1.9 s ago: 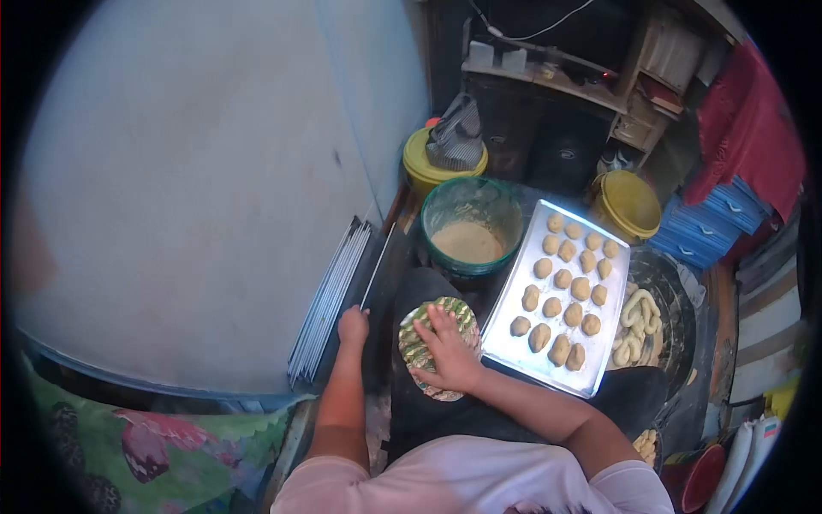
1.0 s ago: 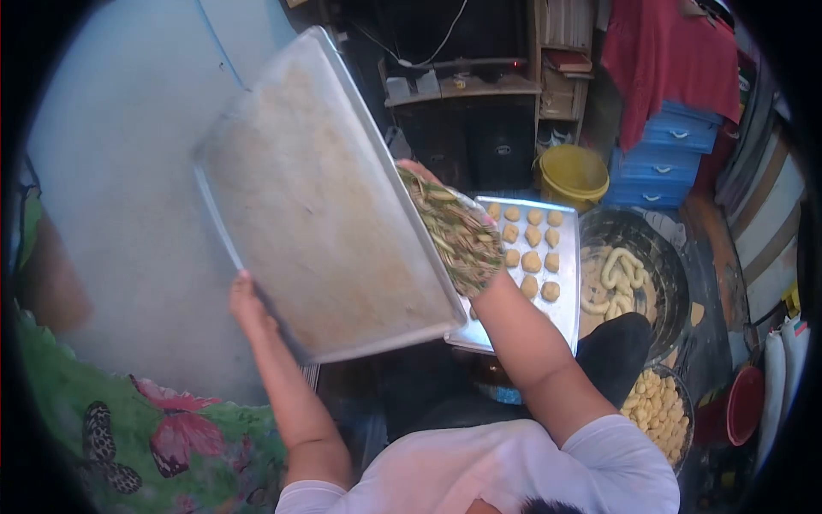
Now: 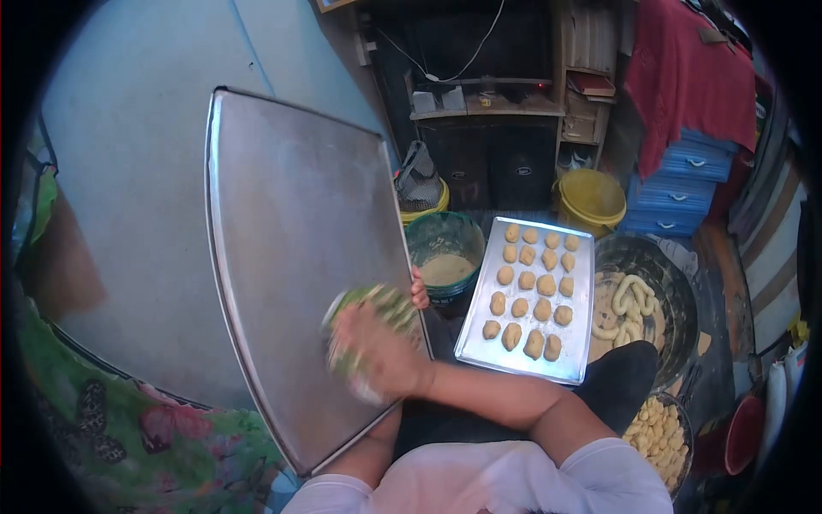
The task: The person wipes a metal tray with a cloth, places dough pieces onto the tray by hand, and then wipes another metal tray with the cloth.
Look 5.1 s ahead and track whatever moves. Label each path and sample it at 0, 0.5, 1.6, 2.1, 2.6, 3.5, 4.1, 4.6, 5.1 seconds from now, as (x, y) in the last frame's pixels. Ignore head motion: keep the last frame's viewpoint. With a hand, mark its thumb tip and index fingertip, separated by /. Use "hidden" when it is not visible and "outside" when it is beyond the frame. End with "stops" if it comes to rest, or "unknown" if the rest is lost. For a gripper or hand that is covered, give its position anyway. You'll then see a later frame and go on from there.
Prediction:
empty metal baking tray: hidden hidden hidden hidden (452, 226) (537, 300) stops
round green woven cloth: (372, 341) (381, 218) (427, 331) (386, 382) (538, 277) (597, 344) (548, 318) (509, 307) (554, 283)
right hand: (356, 361)/(332, 333) (356, 219)/(342, 185) (401, 352)/(388, 309) (377, 414)/(348, 394) (544, 233)/(528, 223) (592, 324)/(597, 314) (524, 329)/(530, 304) (485, 321)/(484, 304) (537, 278)/(538, 268)

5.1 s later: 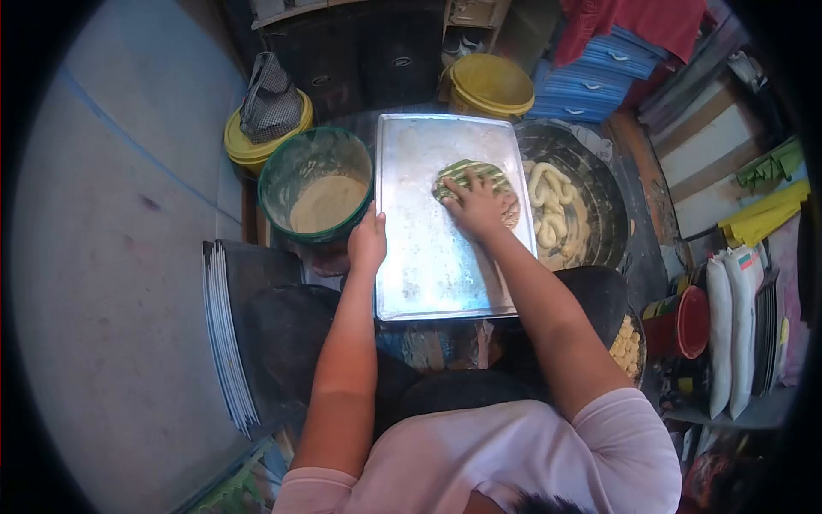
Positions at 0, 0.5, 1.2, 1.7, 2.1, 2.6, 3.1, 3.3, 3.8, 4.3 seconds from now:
round green woven cloth: (475, 197) (441, 224) (421, 287) (445, 264) (508, 221) (513, 232) (517, 323) (535, 293) (537, 268) (508, 300)
right hand: (452, 195)/(450, 180) (418, 240)/(412, 228) (401, 299)/(390, 282) (428, 271)/(418, 252) (489, 222)/(489, 204) (492, 227)/(495, 211) (511, 331)/(507, 319) (526, 293)/(529, 287) (524, 267)/(523, 261) (496, 301)/(490, 288)

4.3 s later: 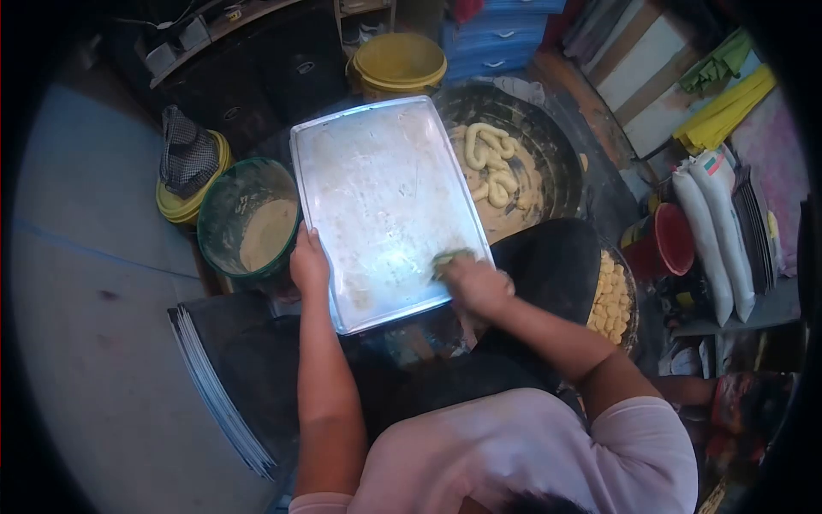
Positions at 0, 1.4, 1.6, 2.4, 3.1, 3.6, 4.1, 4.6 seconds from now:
empty metal baking tray: (388, 212) (383, 204) stops
round green woven cloth: (466, 276) (446, 146) (440, 136) (414, 121) (373, 227) (300, 98) (329, 120) (332, 163)
right hand: (454, 282)/(444, 270) (441, 138)/(438, 135) (436, 127)/(437, 126) (406, 109)/(408, 107) (374, 235)/(362, 235) (295, 96)/(287, 85) (295, 116)/(296, 105) (311, 183)/(304, 167)

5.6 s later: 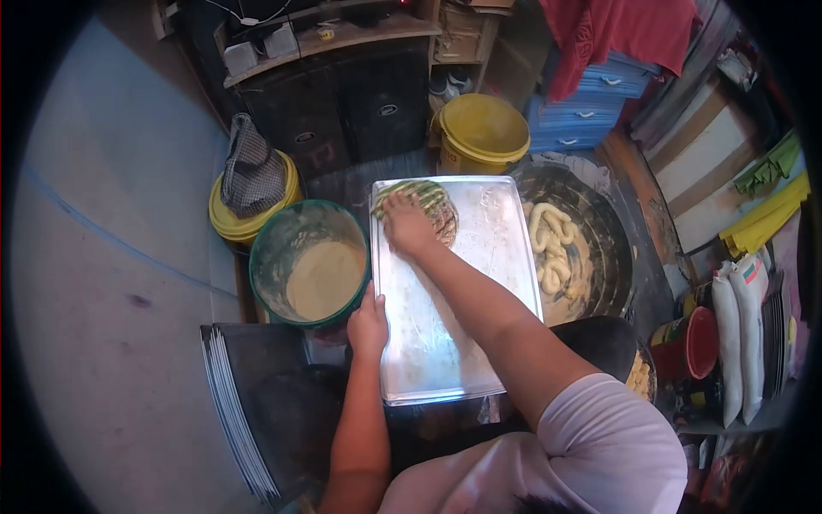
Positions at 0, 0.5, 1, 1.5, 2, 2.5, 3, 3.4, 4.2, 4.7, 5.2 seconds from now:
round green woven cloth: (416, 216) (453, 394) (467, 255) (494, 370) (441, 387) (460, 366) (456, 375) (455, 376) (448, 415) (425, 378) (423, 385)
right hand: (386, 220)/(386, 198) (444, 414)/(431, 411) (456, 266)/(460, 234) (496, 384)/(481, 364) (434, 395)/(414, 384) (442, 377)/(424, 364) (435, 382)/(421, 378) (433, 382)/(420, 379) (415, 421)/(409, 415) (409, 389)/(388, 369) (416, 406)/(393, 392)

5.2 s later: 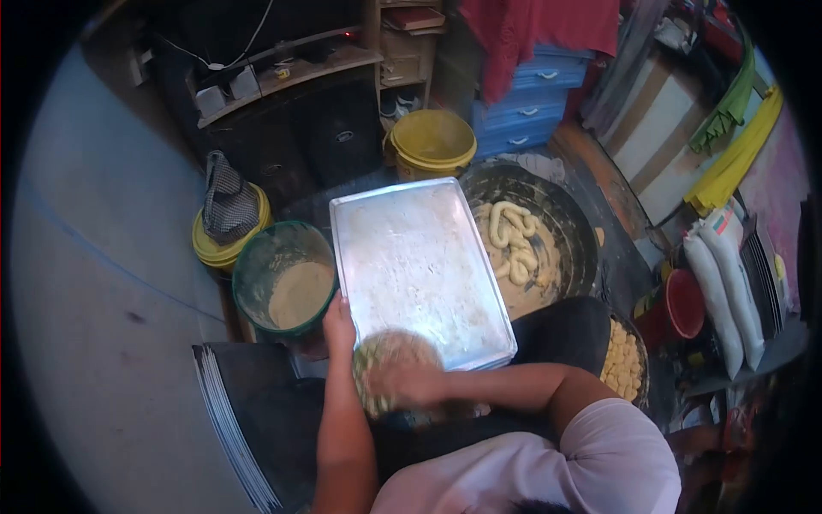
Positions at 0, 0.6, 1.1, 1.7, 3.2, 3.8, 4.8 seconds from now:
round green woven cloth: (397, 373) (443, 189) (426, 380) (340, 447) (396, 424) stops
pile of small dough pieces: (623, 361) (623, 361) (623, 361) (623, 361) (589, 373) stops
left hand: (342, 296)/(337, 289) (342, 297)/(337, 290) (345, 296)/(328, 292) (302, 435)/(290, 402) (579, 378)/(573, 371) stops
right hand: (394, 395)/(371, 383) (420, 187)/(425, 169) (420, 408)/(405, 387) (345, 426)/(329, 404) (607, 394)/(617, 387) (605, 399)/(617, 391) (597, 395)/(610, 395)

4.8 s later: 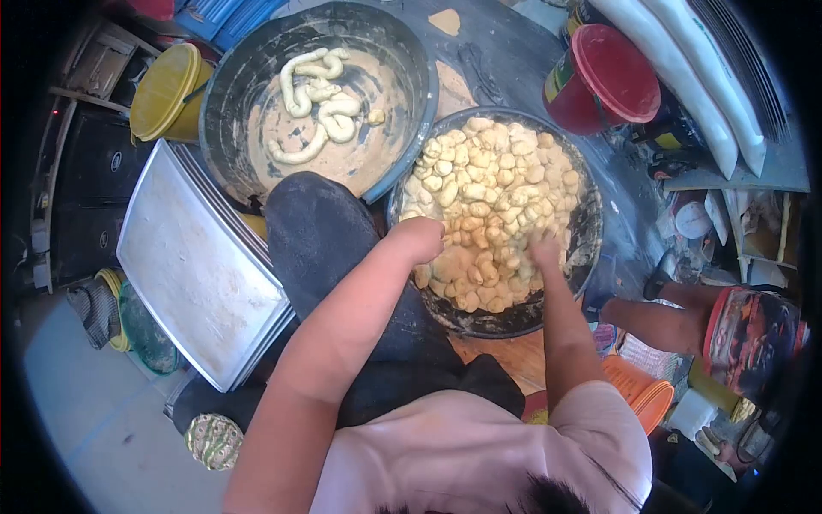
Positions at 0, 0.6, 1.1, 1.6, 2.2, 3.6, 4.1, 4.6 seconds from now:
right hand: (525, 232)/(549, 223) (462, 293)/(471, 266) (476, 279)/(481, 258) (478, 279)/(484, 256) (556, 208)/(574, 206) (495, 261)/(518, 249) (509, 260)/(532, 254) (510, 243)/(531, 242)

